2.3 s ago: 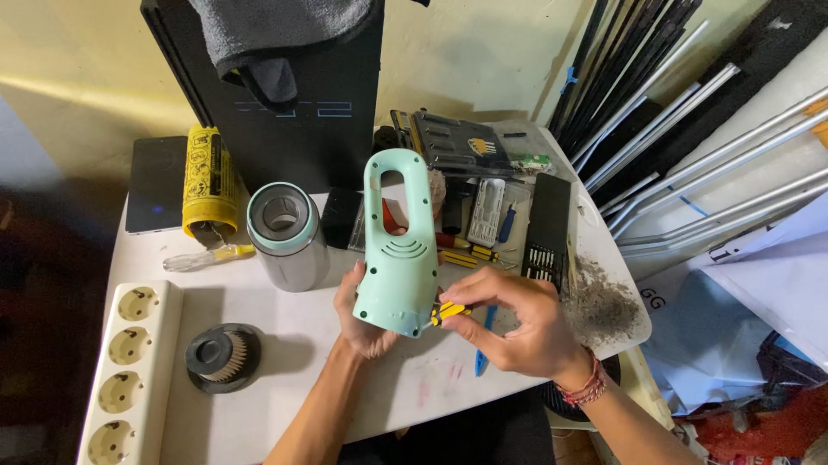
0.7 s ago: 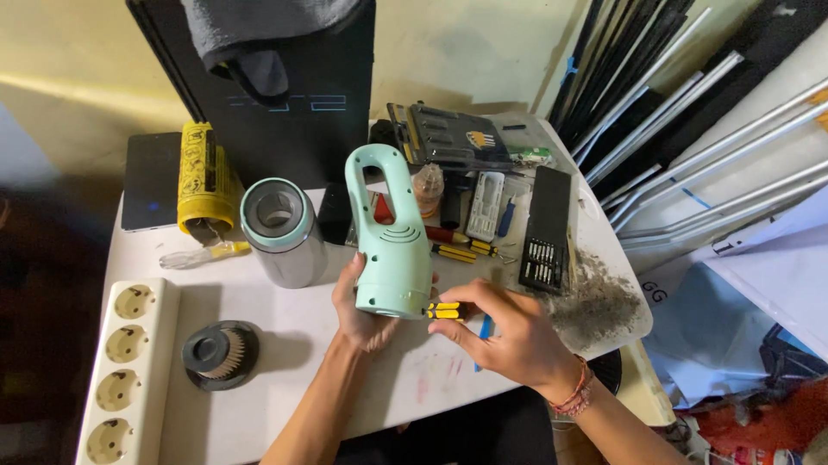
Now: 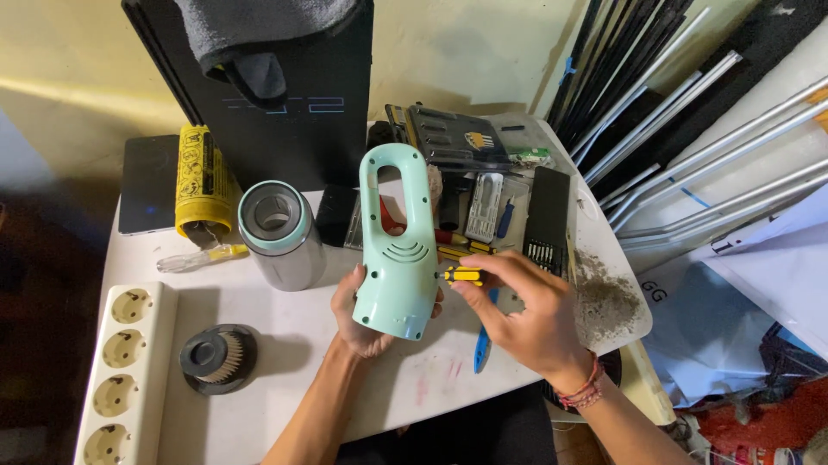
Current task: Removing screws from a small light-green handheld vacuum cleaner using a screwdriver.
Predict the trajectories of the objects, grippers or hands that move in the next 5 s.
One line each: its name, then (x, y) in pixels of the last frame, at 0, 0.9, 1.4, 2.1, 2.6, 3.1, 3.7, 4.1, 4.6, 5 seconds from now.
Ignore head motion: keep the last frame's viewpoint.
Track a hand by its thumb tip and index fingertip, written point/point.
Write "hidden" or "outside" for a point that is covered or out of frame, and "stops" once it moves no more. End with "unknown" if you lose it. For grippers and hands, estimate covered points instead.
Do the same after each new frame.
small yellow and black screwdriver: (462, 275) (456, 272) (464, 271) (452, 270) (460, 264) (456, 268) (470, 278) (456, 272) (447, 274) (452, 258)
left hand: (354, 264)/(419, 256) (369, 267)/(417, 260) (375, 267)/(411, 261) (367, 265)/(415, 258) (375, 268)/(404, 256) (375, 265)/(411, 260) (396, 280)/(411, 237) (377, 274)/(402, 249) (368, 267)/(405, 261) (364, 263)/(408, 253)
right hand: (458, 290)/(468, 263) (446, 283)/(453, 267) (447, 277)/(468, 278) (465, 274)/(454, 266) (454, 268)/(474, 277) (458, 279)/(468, 270) (459, 280)/(475, 288) (449, 286)/(473, 284) (452, 284)/(457, 272) (446, 271)/(467, 265)

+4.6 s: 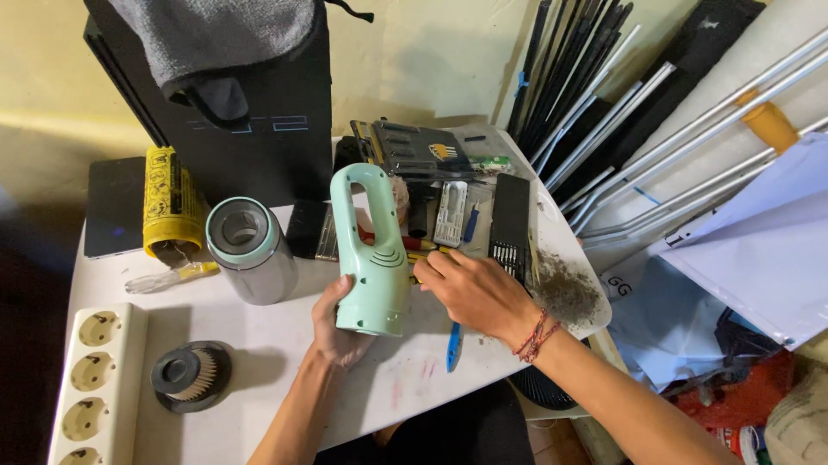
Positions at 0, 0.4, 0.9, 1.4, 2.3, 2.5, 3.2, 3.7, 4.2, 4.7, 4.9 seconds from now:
small yellow and black screwdriver: (419, 278) (422, 262) (413, 268) (421, 268) (425, 257) (417, 259) (424, 282) (437, 265) (426, 269) (423, 287) (431, 273)
left hand: (344, 276)/(380, 268) (340, 272)/(382, 260) (329, 270)/(381, 258) (341, 278)/(378, 267) (343, 276)/(372, 258) (334, 277)/(380, 263) (343, 279)/(383, 268) (364, 288)/(373, 238) (352, 282)/(376, 249) (348, 280)/(387, 269) (355, 281)/(385, 261)
right hand: (424, 287)/(428, 275) (417, 274)/(436, 268) (421, 276)/(415, 263) (423, 279)/(436, 270) (411, 260)/(431, 271) (403, 265)/(426, 267) (419, 297)/(435, 273) (427, 264)/(445, 284) (418, 278)/(437, 283) (425, 298)/(435, 285) (418, 287)/(432, 263)

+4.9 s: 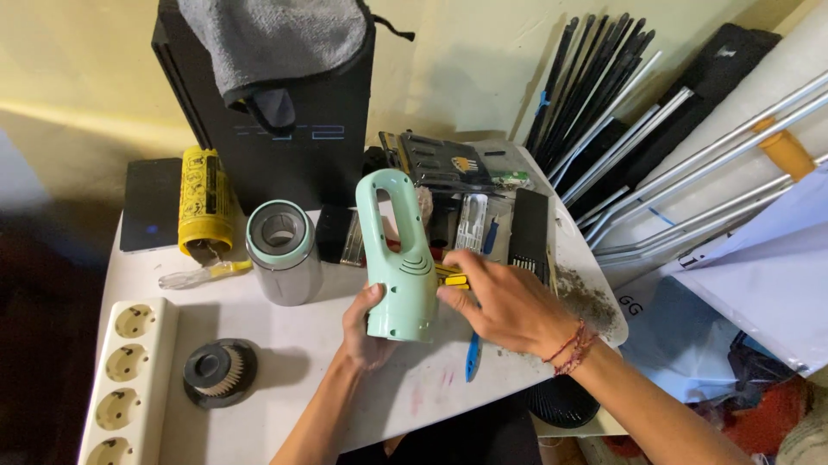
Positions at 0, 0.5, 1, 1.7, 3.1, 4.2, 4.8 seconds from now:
small yellow and black screwdriver: (454, 280) (455, 268) (454, 267) hidden (438, 280) (435, 275) (438, 282)
left hand: (377, 286)/(404, 267) (408, 306)/(402, 253) (406, 297)/(401, 255) (370, 283)/(399, 272) (355, 280)/(408, 272) (349, 276)/(400, 266) (351, 283)/(405, 273)
right hand: (442, 293)/(455, 271) (455, 244)/(469, 292) (455, 254)/(468, 290) (432, 254)/(451, 286) (436, 295)/(433, 275) (450, 275)/(443, 270) (452, 288)/(441, 275)

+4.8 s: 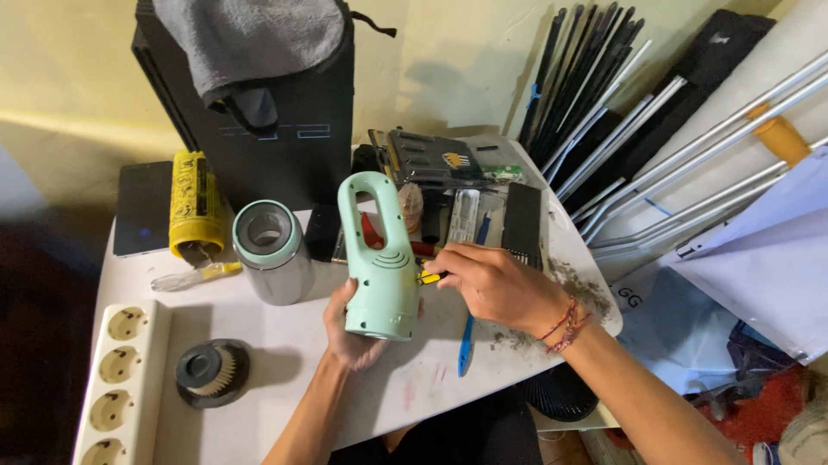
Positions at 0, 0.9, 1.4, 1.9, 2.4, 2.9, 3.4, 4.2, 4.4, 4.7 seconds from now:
light-green handheld vacuum body: (379, 260) (378, 250) (385, 257) (393, 267) (373, 265) (379, 276) (380, 278) (395, 256) stops
small yellow and black screwdriver: (431, 278) (434, 259) (439, 276) (442, 298) (479, 273) (467, 291) (467, 295) (421, 288) (432, 287) (434, 288)
left hand: (346, 281)/(401, 269) (356, 282)/(389, 265) (356, 280)/(403, 272) (356, 281)/(412, 278) (324, 286)/(385, 250) (328, 305)/(383, 260) (340, 300)/(406, 270) (382, 295)/(390, 247) stops
right hand: (445, 283)/(433, 271) (430, 264)/(438, 262) (444, 283)/(440, 264) (461, 302)/(436, 294) (471, 285)/(471, 268) (461, 304)/(460, 284) (462, 307)/(459, 289) (407, 301)/(420, 282) (420, 295)/(429, 283) (418, 293)/(430, 288)

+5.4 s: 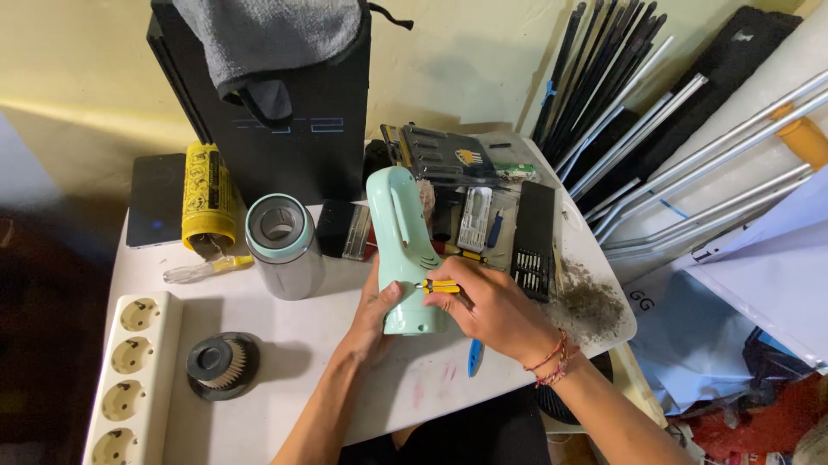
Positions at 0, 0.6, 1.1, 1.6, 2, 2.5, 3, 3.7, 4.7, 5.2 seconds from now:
small yellow and black screwdriver: (440, 285) (432, 280) (421, 280) (439, 272) (441, 272) (440, 267) (435, 272) (428, 266) (431, 263) (440, 276)
left hand: (396, 284)/(402, 248) (390, 281)/(400, 244) (385, 274)/(397, 242) (396, 277)/(405, 244) (400, 278)/(401, 244) (395, 272)/(403, 244) (393, 272)/(399, 247) (387, 269)/(399, 243) (389, 270)/(398, 245) (400, 276)/(403, 244)
right hand: (428, 300)/(437, 280) (440, 288)/(440, 271) (460, 283)/(430, 276) (452, 279)/(459, 282) (451, 272)/(466, 279) (449, 275)/(461, 263) (445, 289)/(449, 260) (438, 272)/(442, 263) (442, 267)/(450, 270) (449, 266)/(458, 275)

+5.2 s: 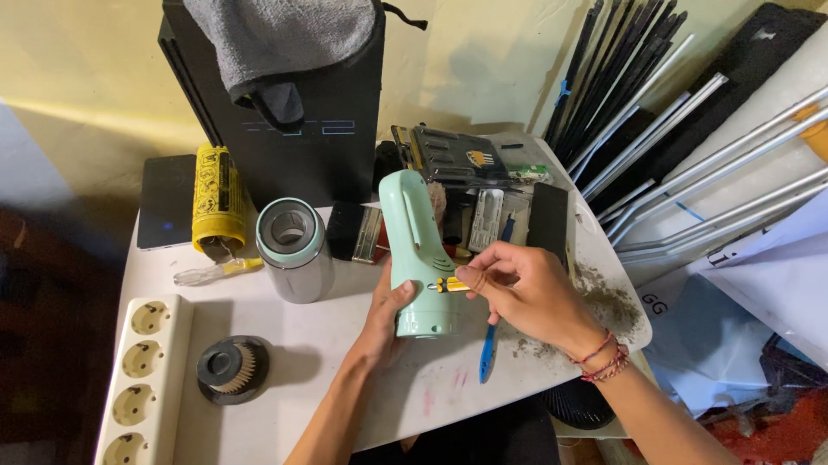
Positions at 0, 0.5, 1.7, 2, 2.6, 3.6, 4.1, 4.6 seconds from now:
small yellow and black screwdriver: (452, 284) (444, 279) (445, 279) (442, 275) (438, 276) (435, 272) stops
left hand: (411, 284)/(413, 249) (402, 279)/(411, 247) (398, 278)/(408, 248) (397, 278)/(406, 247) (393, 276)/(405, 254) stops
right hand: (461, 274)/(470, 283) (453, 281)/(464, 286) (454, 295)/(456, 267) (457, 280)/(461, 270) (449, 280)/(455, 269) (446, 271)/(452, 268) (463, 272)/(442, 271) (443, 267)/(453, 267)

